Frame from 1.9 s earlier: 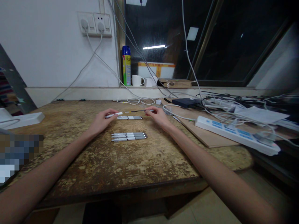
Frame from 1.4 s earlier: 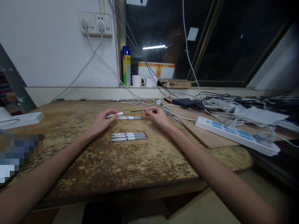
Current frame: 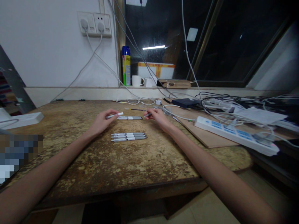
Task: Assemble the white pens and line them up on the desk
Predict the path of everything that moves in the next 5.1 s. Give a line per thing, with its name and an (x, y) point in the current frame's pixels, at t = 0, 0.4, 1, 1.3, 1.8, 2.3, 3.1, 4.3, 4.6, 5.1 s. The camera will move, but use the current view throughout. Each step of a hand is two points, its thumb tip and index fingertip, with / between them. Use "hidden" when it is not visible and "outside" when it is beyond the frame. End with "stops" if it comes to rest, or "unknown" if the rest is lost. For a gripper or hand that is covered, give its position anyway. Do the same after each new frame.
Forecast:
white pen with grey grip: (116, 115) (116, 114) (116, 114) (119, 117) (120, 117) (119, 117) (123, 118) (127, 118) stops
thin ink refill: (135, 110) (133, 111) (133, 113) (131, 117) (131, 117) (130, 116) hidden hidden hidden hidden
left hand: (119, 115)/(120, 115) (119, 115)/(120, 115) (120, 115)/(121, 115) (123, 117)/(124, 117) (123, 118)/(124, 118) (123, 117)/(124, 117) (125, 118)/(126, 118) (127, 120)/(128, 120) stops
right hand: (146, 109)/(144, 115) (145, 111)/(143, 117) (143, 111)/(142, 117) (137, 117)/(137, 119) (138, 115)/(136, 120) (142, 113)/(140, 112) (138, 116)/(136, 114) (135, 118)/(134, 117) (136, 115)/(134, 118) (136, 115)/(133, 118)

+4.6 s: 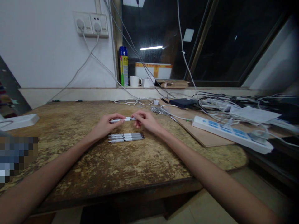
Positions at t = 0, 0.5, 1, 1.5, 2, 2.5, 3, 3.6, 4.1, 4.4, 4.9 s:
white pen with grey grip: (124, 119) (124, 119) (124, 119) (125, 120) (125, 119) (125, 120) (125, 120) (122, 116) (125, 118) (135, 106) (146, 107)
left hand: (125, 121)/(126, 120) (125, 121)/(126, 120) (126, 121)/(127, 120) (126, 122)/(127, 121) (126, 122)/(128, 121) (126, 123)/(128, 121) (126, 122)/(126, 121) (124, 116)/(120, 111) (127, 114)/(127, 112) (124, 113)/(126, 114) (121, 113)/(123, 116)
right hand: (133, 115)/(132, 118) (134, 115)/(131, 119) (133, 117)/(130, 118) (133, 116)/(130, 119) (132, 118)/(130, 118) (132, 118)/(129, 119) (132, 117)/(130, 119) (130, 115)/(126, 116) (122, 105)/(122, 109) (139, 92)/(136, 97) (154, 87)/(148, 97)

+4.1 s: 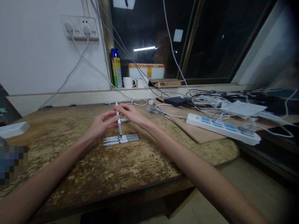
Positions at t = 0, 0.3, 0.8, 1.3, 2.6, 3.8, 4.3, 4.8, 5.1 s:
white pen with grey grip: (119, 120) (129, 108) (139, 108) (139, 108) (139, 109) (119, 119) (120, 130) (120, 135) (120, 135)
left hand: (120, 117)/(121, 114) (117, 115)/(120, 116) (114, 116)/(117, 118) (114, 117)/(117, 119) (114, 118)/(118, 121) (118, 120)/(117, 119) (109, 134)/(111, 134) (107, 138)/(110, 138) (106, 139)/(111, 136)
right hand: (115, 108)/(115, 112) (131, 94)/(129, 99) (145, 89)/(140, 98) (145, 90)/(140, 98) (145, 90)/(141, 97) (120, 118)/(120, 119) (128, 129)/(128, 131) (126, 133)/(127, 135) (127, 132)/(129, 134)

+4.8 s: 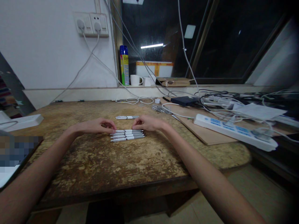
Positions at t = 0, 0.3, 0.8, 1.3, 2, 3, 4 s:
left hand: (115, 133)/(117, 133) (114, 134)/(118, 131) (116, 128)/(117, 129) (115, 123)/(116, 120) (118, 124)/(120, 121) (123, 118)/(124, 116) (122, 118)/(122, 123)
right hand: (132, 130)/(133, 132) (134, 128)/(135, 131) (139, 120)/(139, 123) (143, 119)/(140, 118) (139, 117)/(138, 118) (133, 119)/(131, 120) (136, 119)/(133, 119)

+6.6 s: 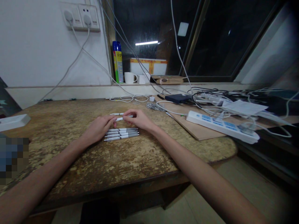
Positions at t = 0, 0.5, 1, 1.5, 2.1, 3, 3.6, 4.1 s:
white pen with grey grip: (120, 119) (119, 116) (114, 116) (111, 115) (111, 116) (108, 114) (106, 115) (107, 117)
left hand: (117, 120)/(116, 127) (115, 118)/(120, 118) (114, 118)/(120, 115) (111, 116)/(117, 114) (112, 117)/(118, 115) (109, 116)/(116, 111) (108, 117)/(110, 112) (112, 118)/(112, 114)
right hand: (123, 118)/(122, 118) (126, 116)/(125, 115) (127, 114)/(127, 112) (131, 113)/(130, 112) (129, 113)/(128, 116) (131, 111)/(130, 114) (135, 108)/(132, 112) (136, 108)/(133, 112)

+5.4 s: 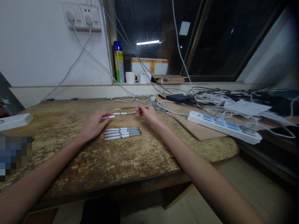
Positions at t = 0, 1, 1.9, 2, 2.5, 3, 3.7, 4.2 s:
thin ink refill: (126, 108) (126, 109) (125, 110) (124, 110) (124, 112) (123, 114) stops
left hand: (114, 118)/(114, 117) (111, 117)/(114, 114) (109, 114)/(112, 113) (109, 114)/(112, 113) (114, 115)/(115, 114) (117, 118)/(119, 116) (118, 118)/(119, 116) (115, 117)/(116, 115)
right hand: (139, 106)/(136, 111) (139, 106)/(136, 110) (137, 107)/(134, 111) (137, 107)/(134, 112) (134, 109)/(132, 113) (130, 112)/(128, 114) (132, 111)/(128, 115) (134, 111)/(130, 110)

